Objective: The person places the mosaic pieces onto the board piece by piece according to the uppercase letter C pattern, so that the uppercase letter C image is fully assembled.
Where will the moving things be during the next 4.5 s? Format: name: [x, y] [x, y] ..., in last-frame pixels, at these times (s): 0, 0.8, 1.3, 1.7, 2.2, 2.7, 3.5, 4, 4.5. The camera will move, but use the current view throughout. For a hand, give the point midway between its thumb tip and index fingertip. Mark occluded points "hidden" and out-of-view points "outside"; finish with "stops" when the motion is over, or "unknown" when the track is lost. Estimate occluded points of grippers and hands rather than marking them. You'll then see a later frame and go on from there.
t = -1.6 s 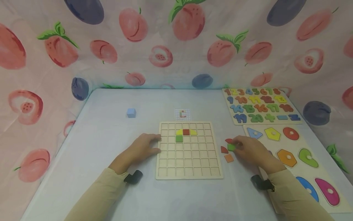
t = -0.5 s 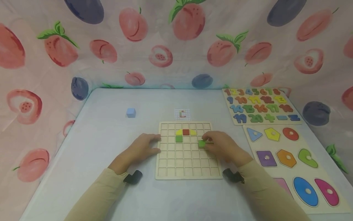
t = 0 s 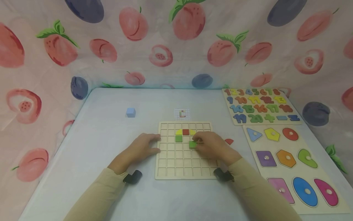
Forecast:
green square tile: [192, 144] [184, 146] [181, 146] stops
right hand: [195, 143] [186, 144] [183, 145] [183, 145] [182, 144] [185, 142] [213, 137] [227, 140] [228, 140]

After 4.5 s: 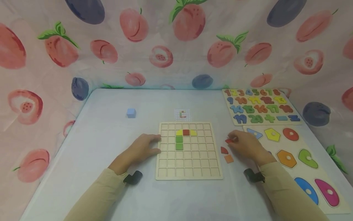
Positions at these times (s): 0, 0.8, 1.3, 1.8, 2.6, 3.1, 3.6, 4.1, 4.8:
red quarter-circle tile: [229, 141] [230, 141] [229, 141] [228, 139] [221, 139] [208, 142] [197, 144] [188, 148] [182, 153]
right hand: [228, 141] [231, 139] [230, 138] [227, 138] [222, 138] [208, 142] [197, 144] [188, 148] [182, 153]

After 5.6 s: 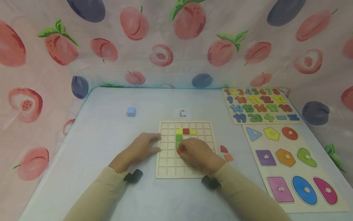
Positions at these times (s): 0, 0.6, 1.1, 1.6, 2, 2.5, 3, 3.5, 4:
right hand: [181, 152] [179, 150] [179, 150] [193, 143] [208, 140] [221, 143] [225, 150] stops

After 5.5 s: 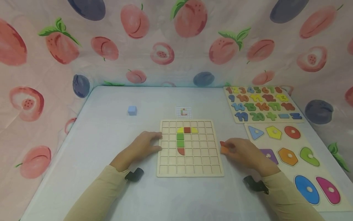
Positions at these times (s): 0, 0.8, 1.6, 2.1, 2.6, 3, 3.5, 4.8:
orange square tile: [224, 150] [205, 149] [192, 150] [190, 151] stops
right hand: [224, 149] [205, 147] [193, 148] [191, 149] [190, 149] [190, 149] [195, 144] [221, 143]

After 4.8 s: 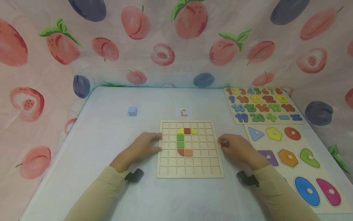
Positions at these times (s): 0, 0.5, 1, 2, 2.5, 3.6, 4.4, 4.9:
red quarter-circle tile: [224, 144] [223, 146] [222, 148] [222, 147] [222, 147] [209, 148] [199, 151] [197, 151]
right hand: [221, 144] [221, 146] [224, 145] [220, 148] [220, 147] [207, 150] [198, 152] [195, 152]

